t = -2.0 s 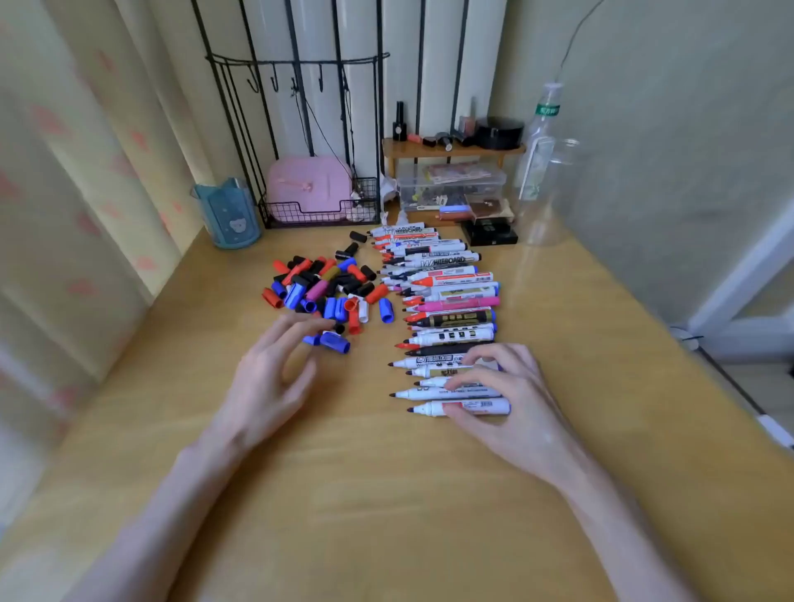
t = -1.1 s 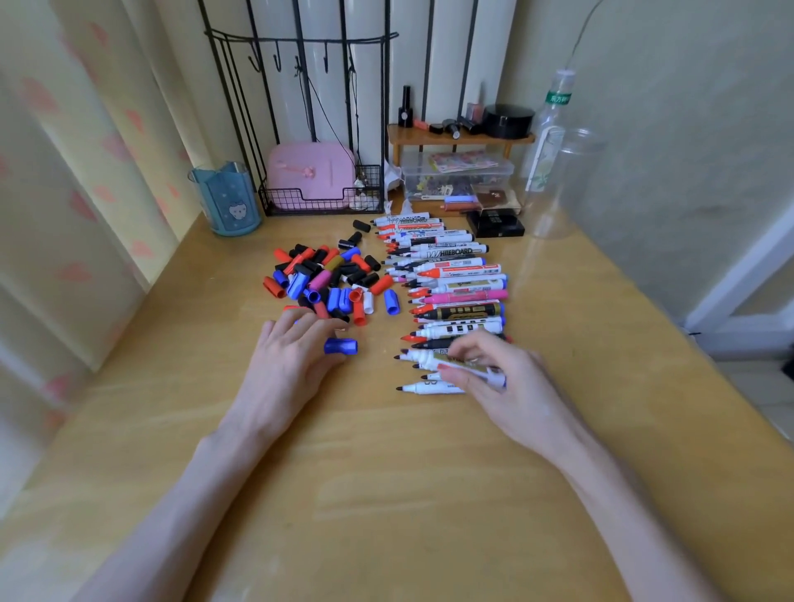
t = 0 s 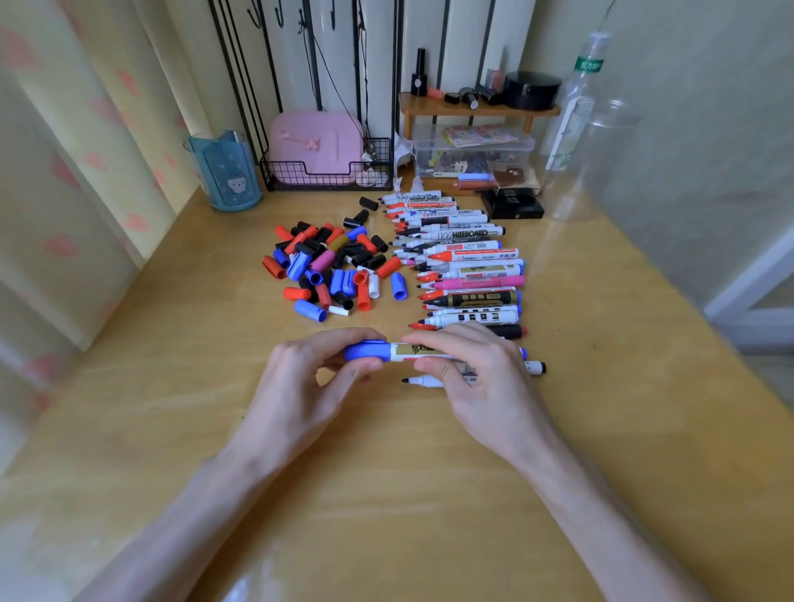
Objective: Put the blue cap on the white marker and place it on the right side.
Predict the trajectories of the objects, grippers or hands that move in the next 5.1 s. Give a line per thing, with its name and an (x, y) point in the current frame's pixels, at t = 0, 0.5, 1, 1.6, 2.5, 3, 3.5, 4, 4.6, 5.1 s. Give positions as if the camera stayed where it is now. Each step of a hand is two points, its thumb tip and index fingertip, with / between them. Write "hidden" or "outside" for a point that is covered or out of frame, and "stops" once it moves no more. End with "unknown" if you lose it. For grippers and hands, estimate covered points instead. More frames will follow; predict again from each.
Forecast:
white marker with gold label and blue end: (440, 351) (438, 345) (468, 316) (457, 320) (442, 347) (439, 344) (454, 310) (461, 309) (453, 313) (456, 313)
blue marker cap: (367, 353) (361, 344) (322, 326) (333, 346) stops
blue marker cap: (310, 310) (310, 310) (310, 314) (309, 317) (374, 350) (368, 346) (321, 315) (308, 323) stops
red marker cap: (296, 294) (296, 294) (296, 294) (291, 302) (274, 324) (274, 341) stops
left hand: (377, 359)/(379, 343) (370, 346)/(373, 342) (331, 342)/(336, 319) (288, 324)/(308, 303) (383, 358)/(386, 340) (377, 351)/(381, 337) (330, 321)/(334, 311) (310, 322)/(314, 308) (299, 292)/(297, 283) (310, 279)/(294, 278)
right hand: (424, 355)/(407, 336) (423, 350)/(408, 332) (476, 323)/(464, 298) (461, 328)/(449, 304) (427, 349)/(413, 329) (422, 345)/(409, 329) (472, 318)/(452, 294) (461, 313)/(453, 292) (454, 319)/(446, 298) (457, 319)/(449, 296)

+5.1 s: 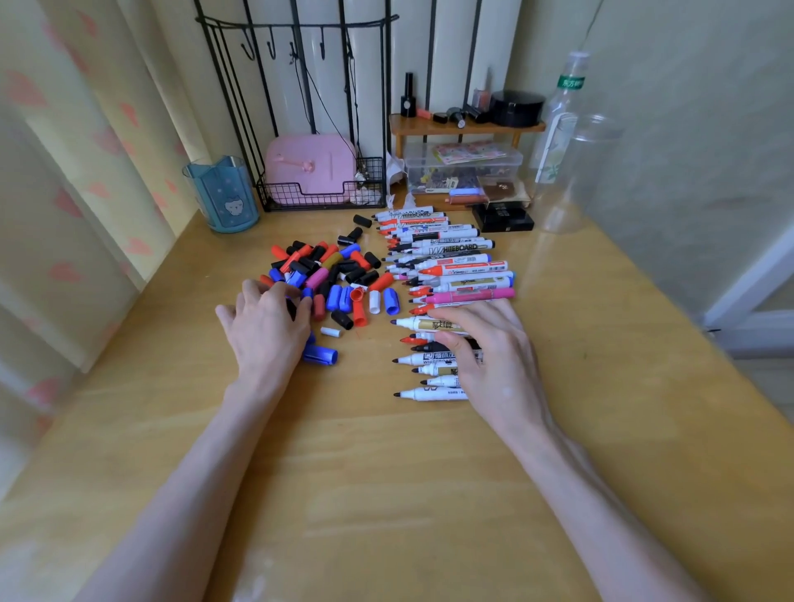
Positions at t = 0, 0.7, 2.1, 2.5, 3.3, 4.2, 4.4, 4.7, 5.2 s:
white marker with gold label and blue end: (444, 326) (443, 328) (431, 353) (424, 350) (437, 337) (467, 320) (448, 328) (424, 343) (424, 352)
blue marker cap: (307, 308) (324, 315) (369, 355) (360, 353) (317, 355) hidden hidden hidden hidden
blue marker cap: (391, 302) (391, 302) (391, 302) (391, 302) (391, 302) (393, 306) (364, 329) (342, 341) (353, 356)
left hand: (304, 297)/(289, 297) (326, 315)/(322, 308) (371, 363)/(379, 348) (361, 354)/(371, 346) (334, 353)/(333, 347) (393, 311)/(384, 301) (377, 340)/(362, 321) (359, 353)/(346, 336) (376, 366)/(361, 347)
right hand: (446, 332)/(437, 310) (443, 333)/(435, 313) (425, 355)/(409, 334) (418, 351)/(403, 335) (438, 341)/(428, 323) (465, 325)/(458, 302) (446, 334)/(437, 310) (425, 348)/(413, 328) (409, 359)/(398, 336)

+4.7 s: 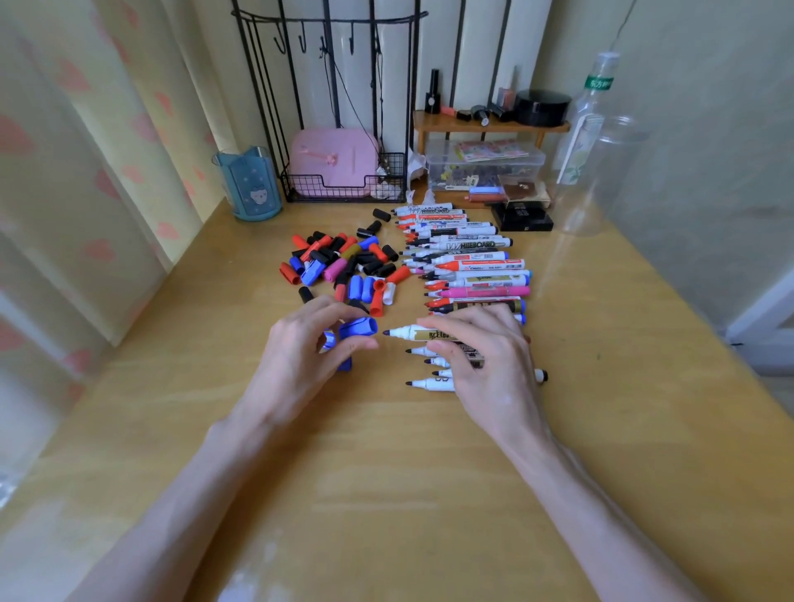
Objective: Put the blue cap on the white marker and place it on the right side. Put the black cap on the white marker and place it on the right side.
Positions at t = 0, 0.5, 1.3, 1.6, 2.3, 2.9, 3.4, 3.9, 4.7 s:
white marker with gold label and blue end: (438, 334) (435, 342) (432, 346) (431, 350) (439, 356) (448, 347) (610, 355) (612, 345) (613, 364)
slim white whiteboard marker: (437, 384) (437, 384) (437, 384) (437, 384) (437, 384) (437, 384) (437, 384) (437, 384) (468, 391)
blue marker cap: (359, 328) (368, 342) (369, 348) (371, 349) (383, 354) (394, 338) (584, 328) (592, 324) (579, 325)
left hand: (375, 340)/(362, 323) (391, 354)/(377, 335) (383, 352)/(381, 348) (383, 351)/(380, 353) (389, 354)/(388, 357) (396, 345)/(396, 311) (425, 345)/(433, 327) (389, 341)/(405, 328) (323, 345)/(328, 339)
right hand: (438, 339)/(428, 318) (423, 349)/(412, 326) (422, 352)/(418, 331) (419, 357)/(413, 333) (430, 356)/(419, 340) (426, 345)/(431, 328) (594, 345)/(598, 340) (565, 333)/(588, 311) (462, 409)/(482, 389)

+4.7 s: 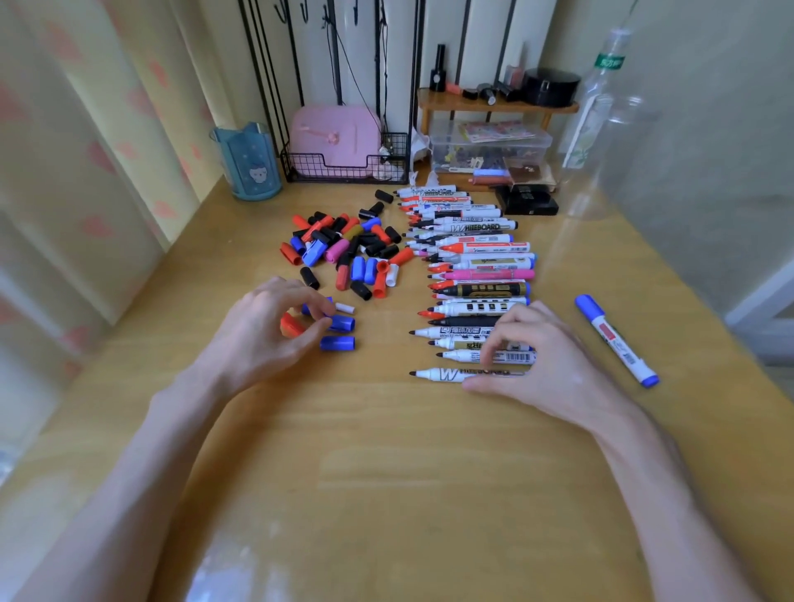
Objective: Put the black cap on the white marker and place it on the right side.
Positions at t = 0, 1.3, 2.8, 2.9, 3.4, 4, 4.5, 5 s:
slim white whiteboard marker: (469, 375) (452, 343) (441, 338) (442, 338) (467, 321) (452, 331) (449, 325) (447, 337)
blue marker cap: (337, 344) (386, 341) (383, 335) (383, 335) (346, 339) (356, 358) stops
blue marker cap: (341, 323) hidden hidden hidden hidden (337, 322) (375, 325) (390, 335)
left hand: (327, 325)/(332, 319) (388, 355)/(385, 341) (391, 340)/(394, 338) (393, 339)/(398, 341) (353, 352)/(357, 335) (329, 330)/(329, 312) (376, 337)/(372, 322) (390, 346)/(399, 332)
right hand: (467, 390)/(487, 370) (455, 342)/(442, 325) (441, 338)/(437, 324) (442, 338)/(434, 323) (473, 324)/(471, 307) (453, 336)/(449, 319) (456, 332)/(451, 310) (444, 339)/(439, 318)

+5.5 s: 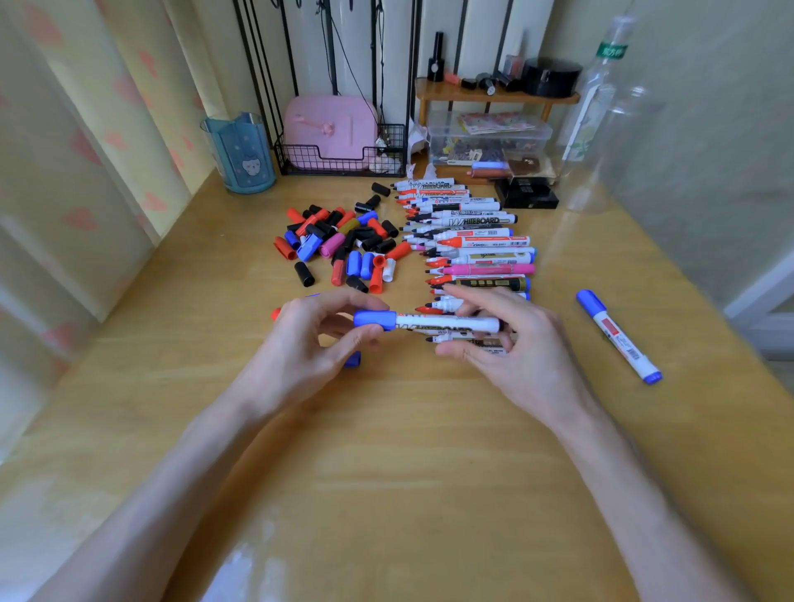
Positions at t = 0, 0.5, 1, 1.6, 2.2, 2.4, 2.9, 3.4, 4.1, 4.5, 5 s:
slim white whiteboard marker: (443, 323) (466, 319) (461, 315) (451, 322) (445, 322) (448, 329) (442, 325) (434, 329) (443, 313) (443, 316) (437, 310)
blue marker cap: (311, 300) (311, 300) (311, 300) (311, 289) (383, 318) (391, 327) (386, 319) (376, 322) (312, 323) stops
blue marker cap: (375, 320) (350, 325) (334, 334) stops
black marker cap: (304, 273) (304, 273) (304, 273) (304, 273) (304, 273) (304, 273) (304, 273) (304, 273) (304, 273) (305, 278) (342, 295)
left hand: (374, 328)/(382, 318) (363, 326)/(361, 324) (327, 308)/(330, 299) (300, 289)/(298, 285) (375, 328)/(380, 315) (383, 336)/(386, 323) (390, 331)/(390, 317) (374, 332)/(376, 322) (288, 282)/(306, 280) (301, 284)/(309, 271) (348, 310)/(351, 296)
right hand: (441, 348)/(449, 291) (478, 319)/(470, 308) (470, 323)/(467, 310) (459, 328)/(455, 315) (453, 327)/(446, 309) (447, 331)/(440, 314) (442, 329)/(434, 310) (441, 335)/(435, 314) (461, 321)/(453, 307) (460, 322)/(452, 308) (458, 317)/(449, 301)

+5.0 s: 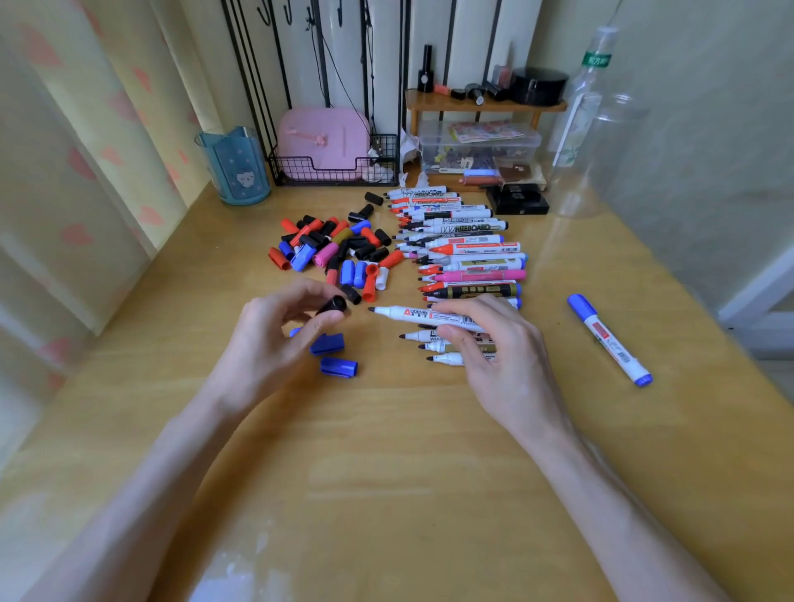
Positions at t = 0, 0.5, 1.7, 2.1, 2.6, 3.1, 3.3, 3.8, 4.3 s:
slim white whiteboard marker: (428, 318) (434, 316) (420, 336) (415, 325) (432, 317) (440, 312) (441, 311) (426, 321) (417, 335)
black marker cap: (333, 305) (355, 318) (362, 336) (357, 324) (298, 319) stops
black marker cap: (351, 294) (351, 294) (351, 294) (351, 294) (351, 294) (349, 293) (349, 294) (342, 321) (359, 336)
left hand: (340, 319)/(343, 306) (356, 331)/(345, 316) (363, 339)/(372, 330) (355, 328)/(367, 318) (291, 309)/(303, 303) (355, 292)/(351, 284) (355, 300)/(347, 291) (354, 332)/(348, 322) (373, 345)/(371, 333)
right hand: (448, 324)/(439, 308) (452, 324)/(443, 308) (441, 341)/(423, 319) (439, 331)/(423, 316) (450, 324)/(438, 305) (458, 320)/(445, 299) (460, 319)/(447, 299) (446, 325)/(431, 310) (432, 334)/(418, 318)

